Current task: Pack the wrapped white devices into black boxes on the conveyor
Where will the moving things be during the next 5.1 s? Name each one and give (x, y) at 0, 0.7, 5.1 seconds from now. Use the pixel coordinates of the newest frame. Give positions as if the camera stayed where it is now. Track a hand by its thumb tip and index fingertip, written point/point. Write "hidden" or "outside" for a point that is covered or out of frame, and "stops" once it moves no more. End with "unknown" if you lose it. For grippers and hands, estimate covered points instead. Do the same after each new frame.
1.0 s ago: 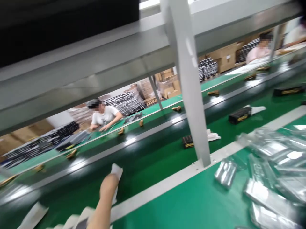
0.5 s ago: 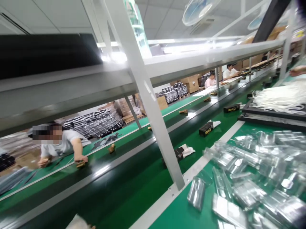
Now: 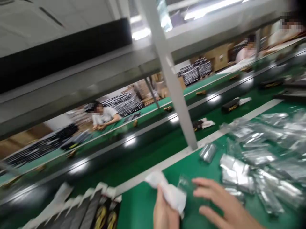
white wrapped device: (167, 190) (172, 202) (165, 143)
left hand: (162, 186)/(170, 187) (176, 199)/(172, 189) unknown
right hand: (201, 211)/(191, 196) (193, 222)/(179, 207) unknown

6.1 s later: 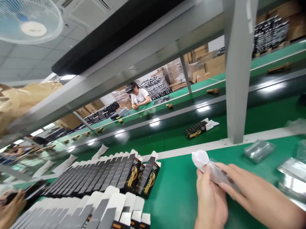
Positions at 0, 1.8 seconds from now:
white wrapped device: (208, 167) (245, 178)
black product box: (149, 177) (219, 190)
clear plastic tray: (224, 177) (256, 172)
left hand: (205, 165)/(208, 161) (232, 201)/(210, 173)
right hand: (223, 181)/(215, 166) (254, 173)/(246, 174)

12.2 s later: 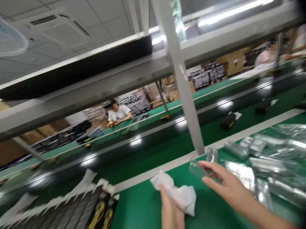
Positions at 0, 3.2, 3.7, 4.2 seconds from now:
clear plastic tray: (202, 170) (232, 222) (236, 221) hidden
right hand: (204, 183)/(196, 170) outside outside/(224, 214) unknown

